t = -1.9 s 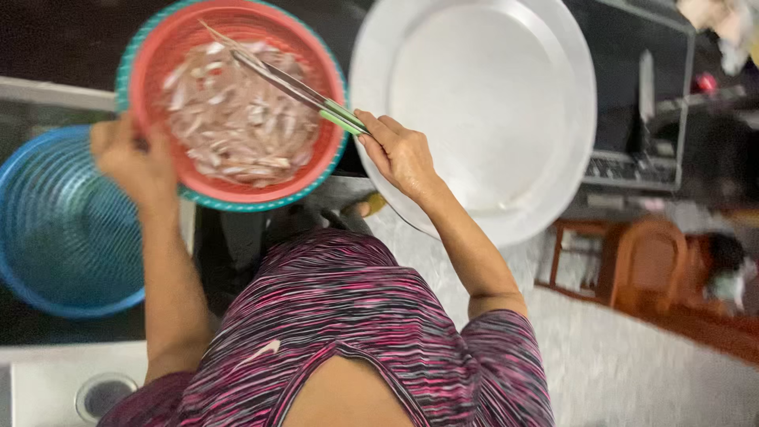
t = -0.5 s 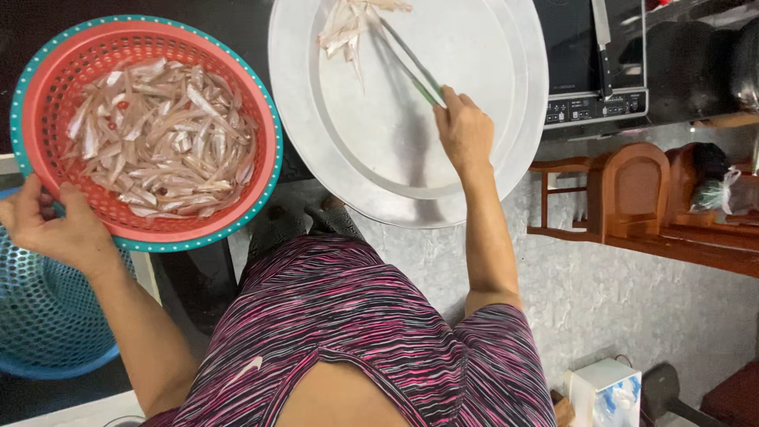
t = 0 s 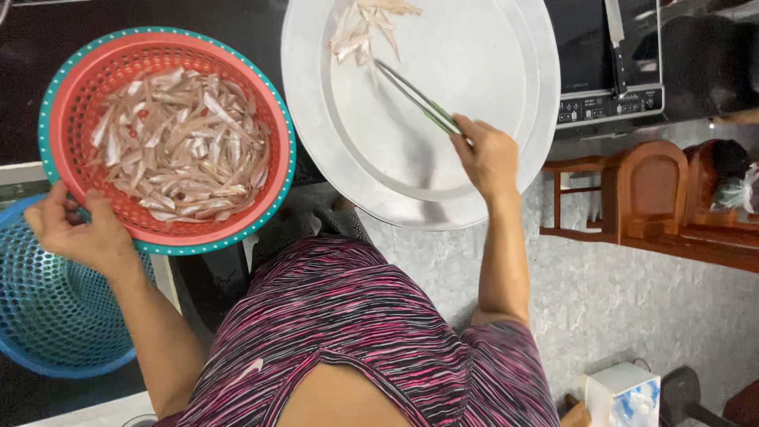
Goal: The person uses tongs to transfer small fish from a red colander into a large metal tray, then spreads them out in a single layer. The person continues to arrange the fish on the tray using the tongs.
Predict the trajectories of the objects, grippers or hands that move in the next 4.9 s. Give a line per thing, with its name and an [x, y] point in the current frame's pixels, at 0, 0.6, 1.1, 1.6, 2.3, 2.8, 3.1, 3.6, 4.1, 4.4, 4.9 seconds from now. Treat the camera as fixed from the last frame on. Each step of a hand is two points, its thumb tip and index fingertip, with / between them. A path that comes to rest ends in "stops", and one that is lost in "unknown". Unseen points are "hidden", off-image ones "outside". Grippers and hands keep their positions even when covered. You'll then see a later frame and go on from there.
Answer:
metal tongs with green handles: [422, 101] [431, 102] [396, 111] [408, 94] [402, 96] [301, 145] [238, 147] [194, 158] [189, 145] [198, 153] [327, 123]
bunch of small fish: [365, 28] [365, 28] [370, 42] [370, 44] [367, 40] [341, 39] stops
bunch of small fish: hidden hidden hidden hidden hidden hidden hidden hidden [134, 137] [133, 133] [281, 76]
left hand: [96, 207]/[76, 188] [98, 209]/[77, 191] [97, 210]/[77, 189] [99, 210]/[78, 188] [102, 211]/[77, 191] [91, 199]/[66, 188] [97, 195]/[69, 182] [99, 188]/[70, 175] [96, 184]/[68, 172] [89, 180]/[71, 170] [178, 143]/[163, 117]
right hand: [454, 137]/[454, 118] [457, 142]/[463, 122] [435, 142]/[435, 121] [436, 126]/[438, 109] [432, 132]/[433, 113] [332, 165]/[325, 138] [278, 154]/[287, 146] [238, 156]/[254, 161] [250, 152]/[247, 148] [265, 163]/[253, 152] [387, 161]/[381, 141]

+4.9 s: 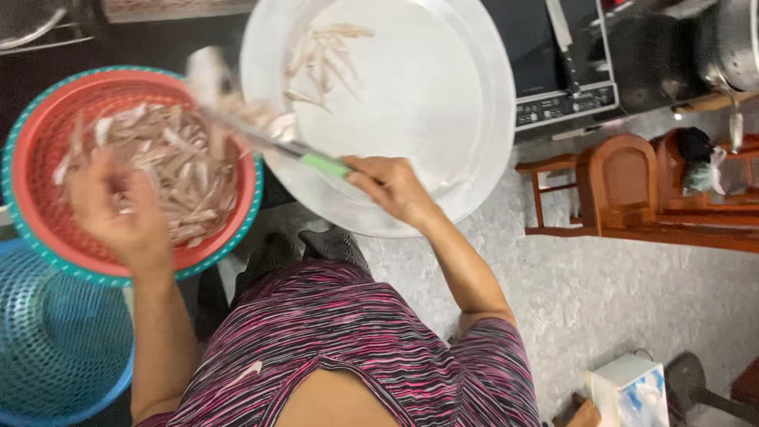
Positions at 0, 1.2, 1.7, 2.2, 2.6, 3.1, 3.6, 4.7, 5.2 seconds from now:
metal tongs with green handles: [285, 147] [438, 91] [441, 78] [418, 94] [434, 84] [424, 57] [421, 64] [430, 91] [458, 106]
bunch of small fish: [235, 107] [367, 80] [367, 80] [378, 76] stops
left hand: [138, 182]/[120, 158] [256, 197]/[254, 183] [259, 202]/[256, 188] [259, 205]/[258, 191] [261, 203]/[258, 189] [255, 205]/[253, 193] [256, 210]/[253, 196] [253, 212]/[249, 199] [256, 207]/[255, 194]
right hand: [348, 178]/[342, 159] [465, 127]/[472, 109] [467, 114]/[474, 101] [448, 128]/[452, 122] [457, 120]/[466, 103] [448, 93]/[457, 87] [447, 94]/[453, 87] [453, 122]/[459, 112] [479, 140]/[485, 126]

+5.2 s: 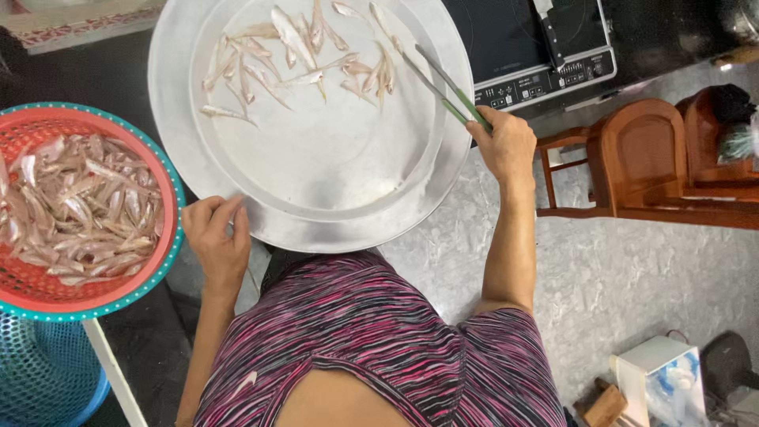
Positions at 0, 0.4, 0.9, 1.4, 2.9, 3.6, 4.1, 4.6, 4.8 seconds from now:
metal tongs with green handles: [445, 89] [449, 95] [433, 99] [439, 123] [410, 101] [421, 92] [348, 50] [388, 34] [446, 10]
larger silvery fish: [293, 38] [293, 38] [293, 38] [293, 38] [293, 38] [293, 38] [293, 38] [330, 10] outside
right hand: [469, 123]/[475, 107] [474, 128]/[478, 116] [454, 131]/[461, 116] [469, 155]/[474, 141] [437, 128]/[443, 114] [452, 119]/[455, 104] [378, 85]/[381, 67] [427, 75]/[426, 60] [477, 48]/[477, 34]

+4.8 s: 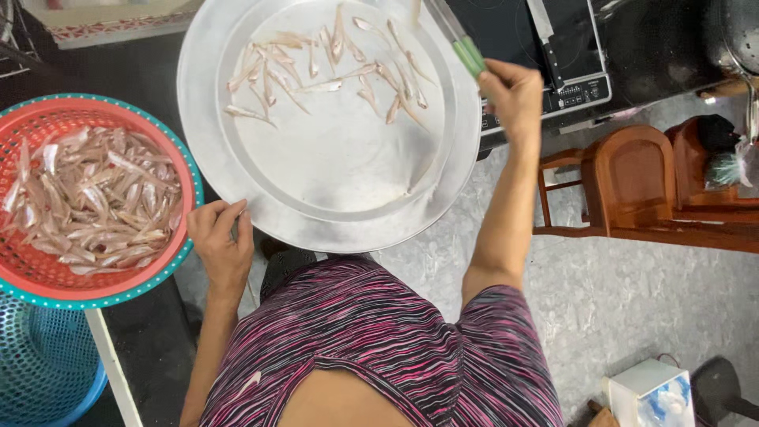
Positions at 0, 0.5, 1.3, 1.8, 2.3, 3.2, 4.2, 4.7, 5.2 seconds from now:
metal tongs with green handles: [455, 36] [434, 11] [397, 63] [436, 37] [382, 115] [546, 140] [426, 34] [430, 38] [449, 60]
left hand: [246, 214]/[243, 202] [247, 216]/[243, 206] [251, 218]/[248, 206] [257, 224]/[249, 208] [274, 233]/[255, 221] [310, 248]/[313, 246] [286, 230]/[288, 225] [252, 225]/[254, 220] [244, 216]/[247, 214]
right hand: [483, 73]/[484, 60] [461, 25]/[457, 24] [433, 96]/[437, 80] [443, 58]/[451, 43] [409, 146]/[414, 124] [488, 181]/[510, 173] [441, 71]/[452, 38] [445, 71]/[448, 37] [458, 88]/[467, 62]

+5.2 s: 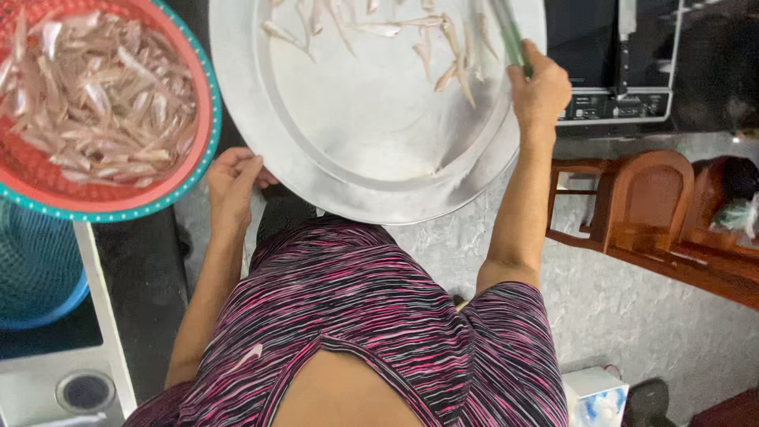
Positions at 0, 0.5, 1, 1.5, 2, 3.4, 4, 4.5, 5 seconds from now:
metal tongs with green handles: [510, 33] [527, 32] [531, 55] [451, 27] [455, 33] [455, 27] [413, 22] [392, 10] outside
left hand: [258, 158]/[261, 157] [264, 164]/[266, 162] [267, 164]/[268, 163] [266, 169]/[271, 165] [266, 172]/[272, 166] [270, 177]/[275, 172] [203, 211]/[205, 194] [134, 272]/[126, 251] [87, 279]/[65, 256]
right hand: [511, 67]/[528, 41] [527, 67]/[545, 38] [531, 109]/[557, 80] [471, 81]/[483, 49] [477, 84]/[487, 51] [477, 75]/[485, 41] [447, 66]/[448, 28] [432, 60]/[429, 21] [445, 20]/outside

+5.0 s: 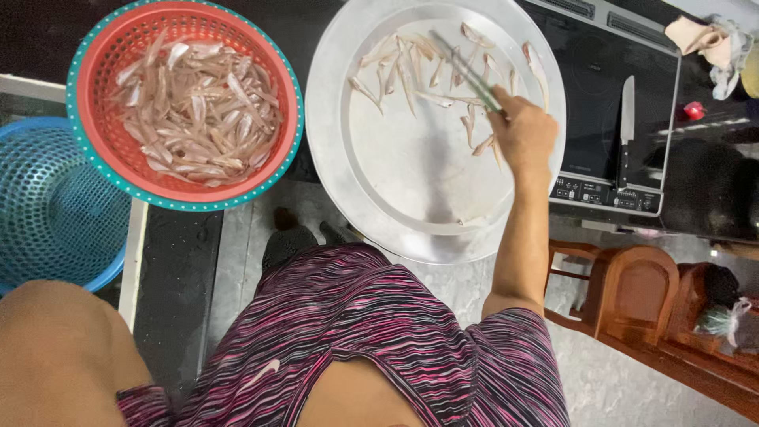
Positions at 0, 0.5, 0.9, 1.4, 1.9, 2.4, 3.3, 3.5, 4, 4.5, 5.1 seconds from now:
metal tongs with green handles: [465, 71] [452, 79] [448, 98] [421, 108] [237, 156] [228, 138] [232, 101] [236, 100] [331, 117] [480, 184] [461, 184]
bunch of small fish: hidden hidden hidden hidden hidden [198, 127] [179, 78] [184, 78] [266, 79] [449, 166] [445, 168]
left hand: [170, 271]/[163, 247] [171, 264]/[160, 238] [170, 238]/[155, 210] [40, 199]/outside [113, 158]/[60, 133] [116, 157]/[63, 130] [107, 159]/[56, 128] [110, 156]/[61, 130] [137, 140]/[102, 123] [195, 140]/[162, 119] [248, 163]/[216, 121]
right hand: [491, 113]/[494, 89] [476, 119]/[477, 94] [474, 141]/[478, 114] [440, 150]/[447, 116] [283, 155]/[276, 145] [277, 154]/[250, 129] [258, 122]/[252, 97] [260, 124]/[255, 97] [347, 146]/[351, 119] [501, 215]/[513, 192] [479, 226]/[491, 203]

